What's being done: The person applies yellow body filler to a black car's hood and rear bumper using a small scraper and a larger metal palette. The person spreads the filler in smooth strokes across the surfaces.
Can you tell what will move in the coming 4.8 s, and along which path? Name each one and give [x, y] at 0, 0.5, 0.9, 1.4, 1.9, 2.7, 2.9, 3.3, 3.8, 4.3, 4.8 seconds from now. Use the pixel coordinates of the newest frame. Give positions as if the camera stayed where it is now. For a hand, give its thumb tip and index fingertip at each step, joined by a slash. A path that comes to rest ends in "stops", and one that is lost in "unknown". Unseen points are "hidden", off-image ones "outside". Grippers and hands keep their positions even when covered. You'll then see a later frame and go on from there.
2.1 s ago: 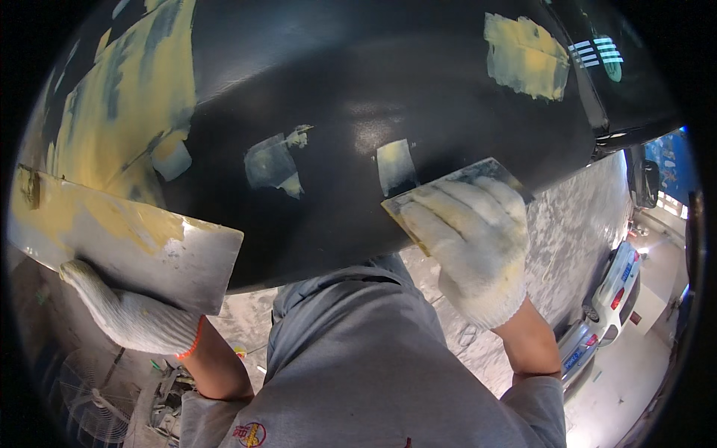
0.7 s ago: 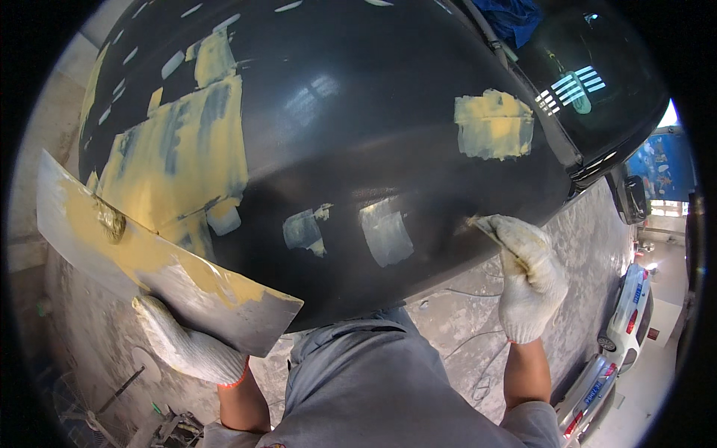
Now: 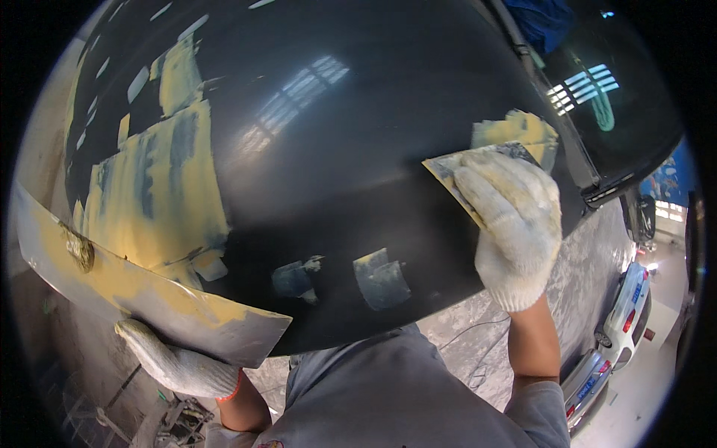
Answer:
large metal filler palette: [137, 291] [136, 299] [139, 303] [136, 299] [136, 297] [143, 304] [145, 301] [143, 301] [139, 298] [136, 291] [132, 275]
small metal scraper: [484, 181] [466, 188] [385, 243] [365, 230] [365, 230] [359, 229] [364, 229] [391, 265] [539, 223] [460, 203] [476, 78]
left hand: [138, 334]/[124, 315] [139, 330]/[117, 316] [144, 320]/[125, 310] [137, 326]/[126, 311] [130, 325]/[120, 312] [137, 321]/[119, 312] [136, 318]/[121, 310] [147, 314]/[120, 307] [128, 330]/[127, 304] [145, 328]/[140, 315] [150, 319]/[136, 297]
right hand: [484, 214]/[464, 177] [463, 227]/[443, 189] [366, 280]/[334, 255] [350, 272]/[317, 237] [350, 269]/[315, 233] [359, 266]/[310, 231] [364, 269]/[315, 235] [406, 297]/[372, 262] [568, 210]/[554, 182] [466, 225]/[463, 193] [489, 99]/[471, 55]

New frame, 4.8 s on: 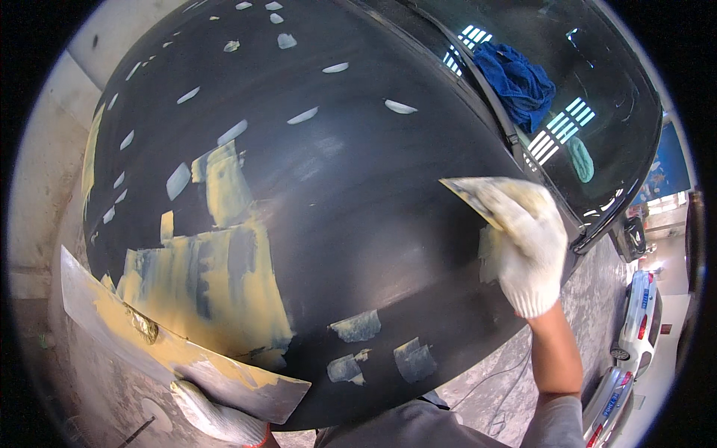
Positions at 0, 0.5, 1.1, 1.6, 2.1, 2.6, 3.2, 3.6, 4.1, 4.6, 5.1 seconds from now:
large metal filler palette: [168, 353] [176, 361] [179, 375] [177, 385] [175, 378] [174, 379] [174, 382] [174, 375] [172, 372] [191, 362] [184, 352]
small metal scraper: [484, 202] [429, 159] [392, 106] [429, 142] [396, 138] [402, 164] [394, 136] [406, 173] [504, 153] [508, 165] [504, 167]
left hand: [190, 395]/[172, 373] [203, 393]/[178, 376] [226, 405]/[189, 392] [199, 405]/[176, 395] [256, 416]/[183, 399] [205, 402]/[169, 391] [218, 408]/[183, 394] [207, 406]/[176, 388] [200, 402]/[184, 385] [199, 401]/[189, 379] [222, 370]/[205, 361]
right hand: [493, 214]/[481, 187] [442, 181]/[415, 156] [421, 111]/[393, 98] [463, 158]/[430, 133] [428, 151]/[396, 135] [434, 177]/[399, 158] [424, 147]/[394, 132] [437, 179]/[403, 167] [522, 164]/[512, 145] [528, 184]/[522, 167] [519, 180]/[510, 160]

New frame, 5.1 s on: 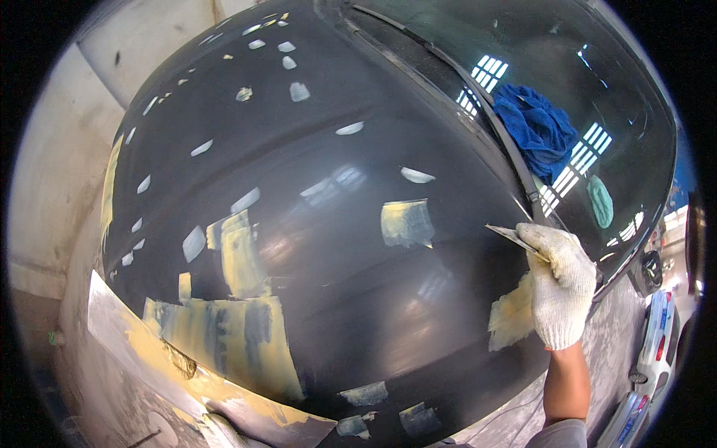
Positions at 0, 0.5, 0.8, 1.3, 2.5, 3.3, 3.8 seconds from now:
large metal filler palette: [199, 386] [204, 380] [207, 396] [207, 416] [195, 409] [147, 324] [165, 352]
small metal scraper: [520, 241] [488, 165] [400, 117] [409, 116] [446, 125] [418, 276] [427, 125]
left hand: [235, 406]/[219, 397] [246, 409]/[221, 396] [250, 422]/[225, 413] [233, 420]/[218, 411] [223, 409]/[214, 397] [143, 363]/[144, 339] [172, 393]/[170, 375]
right hand: [534, 253]/[526, 235] [520, 189]/[504, 161] [420, 130]/[405, 114] [423, 125]/[412, 111] [459, 128]/[450, 115] [434, 294]/[409, 277] [434, 133]/[426, 117]

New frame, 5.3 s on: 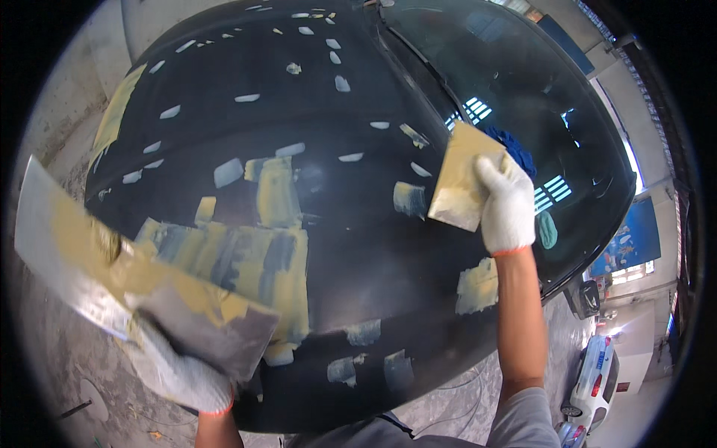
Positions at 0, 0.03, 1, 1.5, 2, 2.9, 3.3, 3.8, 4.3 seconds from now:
large metal filler palette: [134, 289] [134, 292] [127, 334] [118, 360] [112, 360] [102, 362] [99, 366] [105, 375] [107, 374]
small metal scraper: [465, 177] [470, 170] [539, 223] [492, 156] [443, 97] [347, 120] [302, 128] [294, 132] [298, 143]
left hand: [141, 316]/[139, 308] [138, 325]/[137, 316] [133, 369]/[127, 348] [130, 384]/[121, 365] unknown
right hand: [481, 172]/[472, 159] [487, 155]/[480, 143] [555, 215]/[553, 205] [504, 141]/[500, 133] [444, 88]/[443, 76] [371, 127]/[352, 112] [325, 129]/[305, 119] [316, 133]/[294, 125] [324, 140]/[296, 137]

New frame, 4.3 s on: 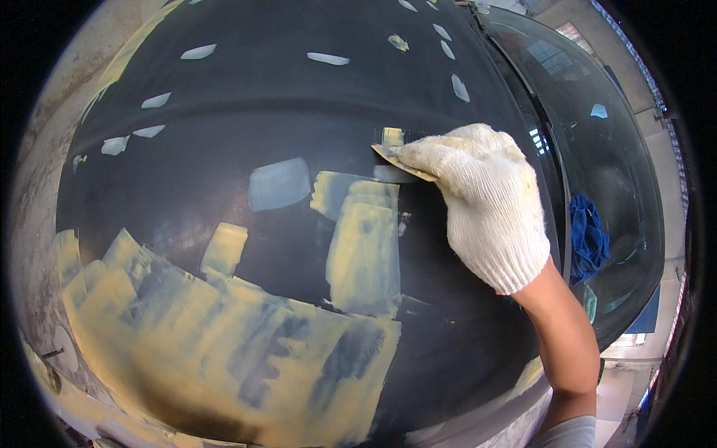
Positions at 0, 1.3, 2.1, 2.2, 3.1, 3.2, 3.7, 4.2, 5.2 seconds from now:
large metal filler palette: [81, 409] [84, 411] [83, 407] [83, 410] [82, 425] [91, 422] outside outside outside
small metal scraper: [408, 161] [494, 150] [484, 147] [487, 151] [565, 242] [584, 284] outside outside [510, 429]
right hand: [450, 172]/[411, 152] [514, 163]/[503, 143] [501, 164]/[484, 147] [506, 160]/[490, 143] [578, 252]/[574, 234] [589, 291]/[588, 272] outside outside [526, 429]/[524, 414]

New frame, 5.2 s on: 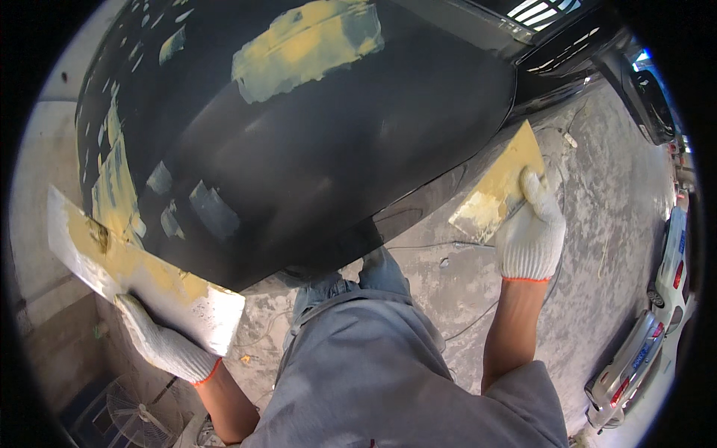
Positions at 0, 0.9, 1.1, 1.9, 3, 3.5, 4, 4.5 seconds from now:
large metal filler palette: [140, 280] [267, 148] [262, 146] [260, 145] [267, 140] [250, 144] [190, 221] [171, 290]
small metal scraper: [500, 186] [459, 166] [456, 163] [461, 178] [478, 193] [525, 150] [510, 53] outside
left hand: [126, 301]/[125, 283] [240, 184]/[249, 175] [236, 187]/[239, 174] [236, 186]/[240, 174] [245, 177]/[263, 173] [239, 191]/[254, 180] [205, 258]/[214, 243] [162, 314]/[168, 292]
right hand: [529, 178]/[519, 151] [443, 191]/[427, 172] [437, 194]/[423, 172] [442, 207]/[426, 184] [464, 219]/[456, 192] [554, 148]/[544, 129] [524, 33]/[506, 24] outside

